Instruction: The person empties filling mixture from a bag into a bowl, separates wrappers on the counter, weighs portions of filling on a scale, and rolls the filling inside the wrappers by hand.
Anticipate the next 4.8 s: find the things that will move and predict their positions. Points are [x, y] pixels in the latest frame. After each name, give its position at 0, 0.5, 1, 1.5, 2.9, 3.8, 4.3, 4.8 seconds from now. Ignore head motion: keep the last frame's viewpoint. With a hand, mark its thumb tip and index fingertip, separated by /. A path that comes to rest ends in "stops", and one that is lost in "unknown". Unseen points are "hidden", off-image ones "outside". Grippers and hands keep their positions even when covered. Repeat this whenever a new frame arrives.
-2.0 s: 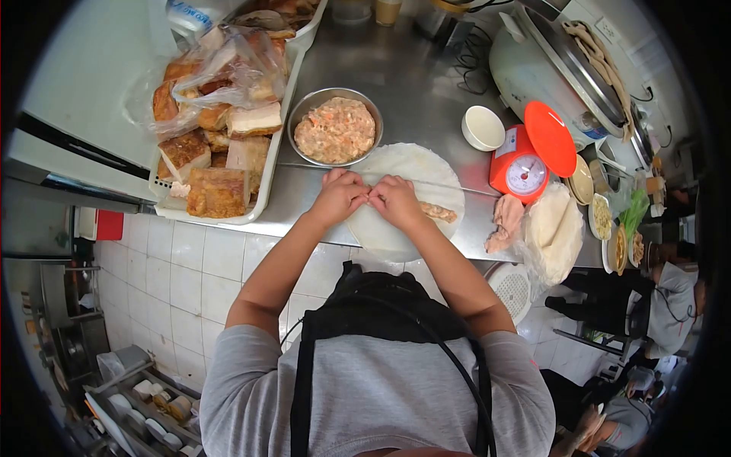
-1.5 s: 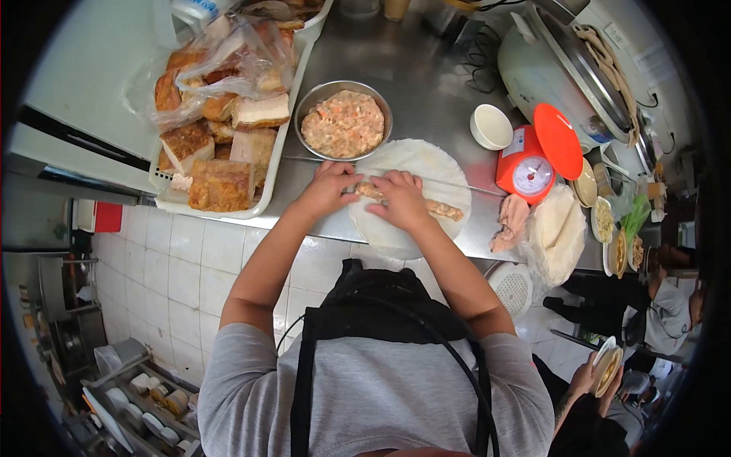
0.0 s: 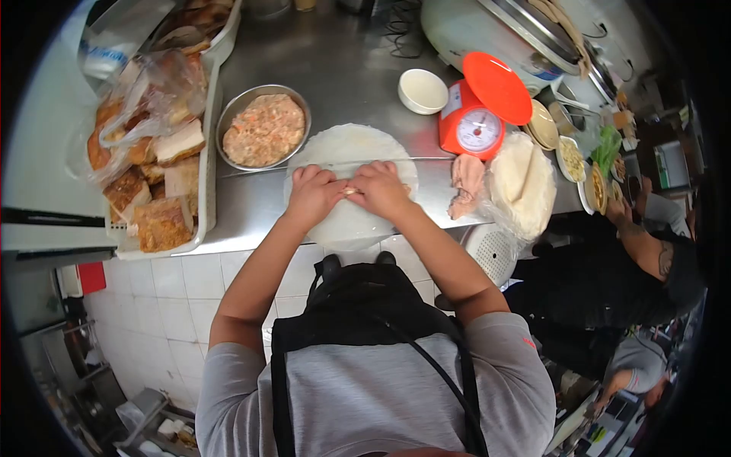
left hand: [342, 200]/[345, 183] [354, 197]/[356, 183] [361, 202]/[364, 184] [307, 205]/[307, 184] [332, 215]/[327, 212] [330, 197]/[321, 190] [326, 196]/[314, 188] [319, 184]/[309, 179]
right hand: [352, 202]/[350, 182] [363, 196]/[362, 182] [387, 199]/[387, 183] [382, 202]/[381, 181] [382, 227]/[375, 214] [355, 227]/[352, 214] [339, 231]/[337, 217] [325, 236]/[321, 221]

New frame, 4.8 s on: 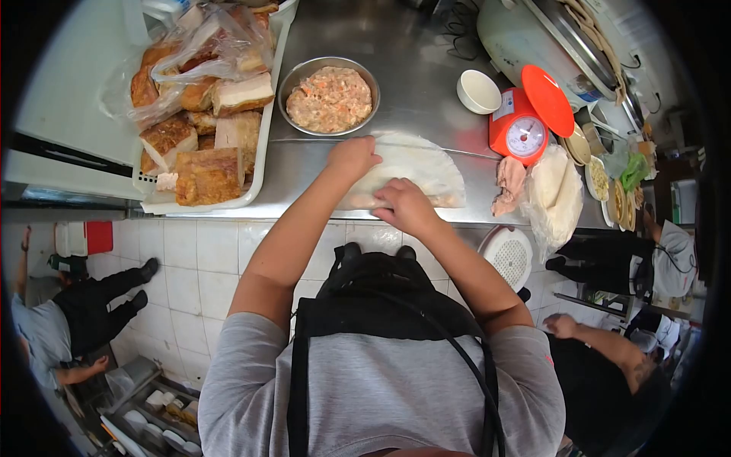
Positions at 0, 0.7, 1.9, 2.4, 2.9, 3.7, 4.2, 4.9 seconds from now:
left hand: [377, 162]/[367, 155] [378, 161]/[367, 153] [433, 160]/[423, 138] [434, 160]/[422, 139] [434, 159]/[422, 140] [408, 159]/[405, 133] [392, 157]/[396, 133] [362, 222]/[362, 205]
right hand: [379, 213]/[378, 198] [349, 217]/[351, 202] [424, 216]/[427, 201] [439, 217]/[445, 199] [414, 217]/[417, 202] [385, 219]/[391, 204] [362, 221]/[368, 206] [446, 217]/[450, 204]

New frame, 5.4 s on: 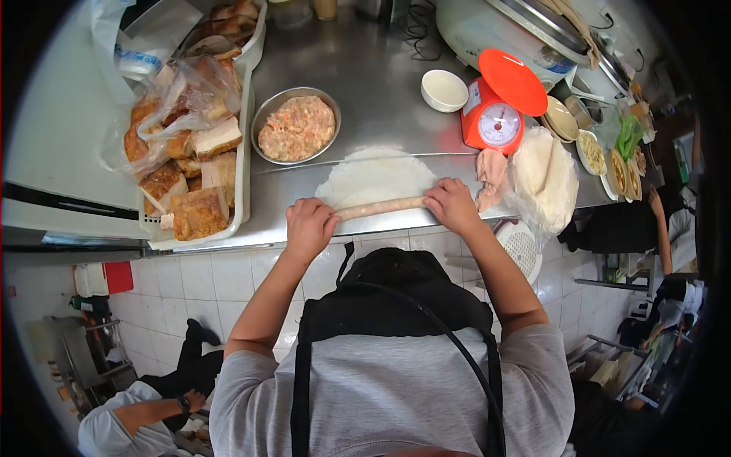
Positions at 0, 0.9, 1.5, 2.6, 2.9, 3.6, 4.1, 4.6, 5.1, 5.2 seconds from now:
round white spring roll wrapper: [378, 187] [378, 186] [378, 184] [374, 179] [373, 180] [371, 176] [363, 172] stops
left hand: [334, 221]/[332, 207] [338, 215]/[330, 205] [359, 210]/[358, 196] [349, 193]/[349, 181] [364, 198]/[364, 182] [341, 191]/[339, 182] [343, 181]/[342, 173] [348, 185]/[350, 177] [348, 185]/[349, 177] [343, 186]/[343, 177]
right hand: [428, 207]/[430, 193] [429, 196]/[428, 183] [378, 208]/[376, 194] [400, 195]/[396, 180] [397, 194]/[392, 178] [411, 178]/[410, 169] [390, 180]/[386, 167] [436, 111]/[445, 97] [398, 145]/[390, 135] [369, 172]/[363, 156]

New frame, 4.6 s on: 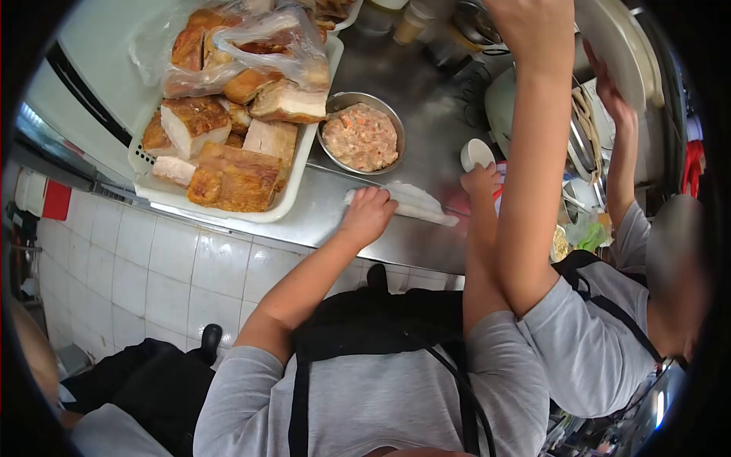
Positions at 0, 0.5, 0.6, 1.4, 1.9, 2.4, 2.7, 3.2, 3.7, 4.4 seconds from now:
round white spring roll wrapper: [404, 205] [404, 206] [399, 202] [376, 202] [388, 204] [392, 203] [405, 206] [414, 207] stops
left hand: [389, 213]/[394, 205] [389, 213]/[393, 205] [388, 212]/[391, 204] [358, 210]/[360, 199] [361, 209]/[362, 199] [362, 208]/[363, 197] [362, 208]/[364, 197] [381, 213]/[385, 196] [412, 221]/[420, 210] [412, 219]/[421, 209]
right hand: [471, 176]/[479, 166] [433, 192]/[431, 181] [403, 206]/[401, 189] [392, 213]/[386, 195] [412, 215]/[414, 193] unknown

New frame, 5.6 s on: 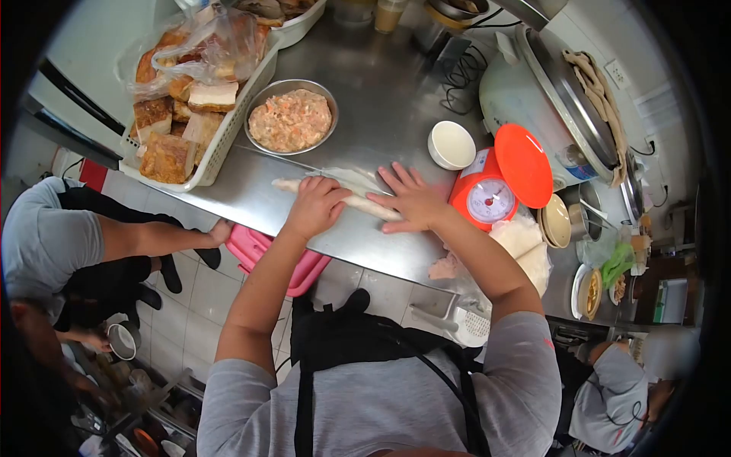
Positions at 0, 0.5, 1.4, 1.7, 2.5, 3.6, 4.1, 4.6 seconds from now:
round white spring roll wrapper: hidden [353, 199] [350, 183] [352, 176] [344, 204] [412, 187] [396, 191] [384, 200]

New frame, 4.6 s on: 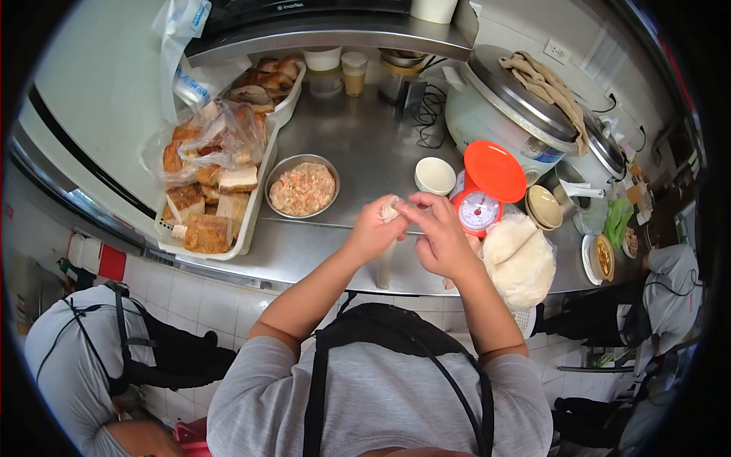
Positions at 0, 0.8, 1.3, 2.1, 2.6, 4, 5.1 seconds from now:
round white spring roll wrapper: [387, 226] [393, 224] [386, 212] [397, 203] [407, 221] [401, 217] [404, 206]
left hand: [411, 216]/[409, 214] [404, 224]/[399, 210] [399, 218]/[396, 206] [415, 211]/[415, 206] [421, 231]/[419, 221] [416, 221]/[414, 217] [303, 196]/[343, 186]
right hand: [425, 235]/[403, 209] [404, 219]/[403, 214] [406, 221]/[400, 213] [417, 227]/[418, 207] [416, 221]/[419, 216] [400, 242]/[412, 213] [464, 215]/[456, 198]

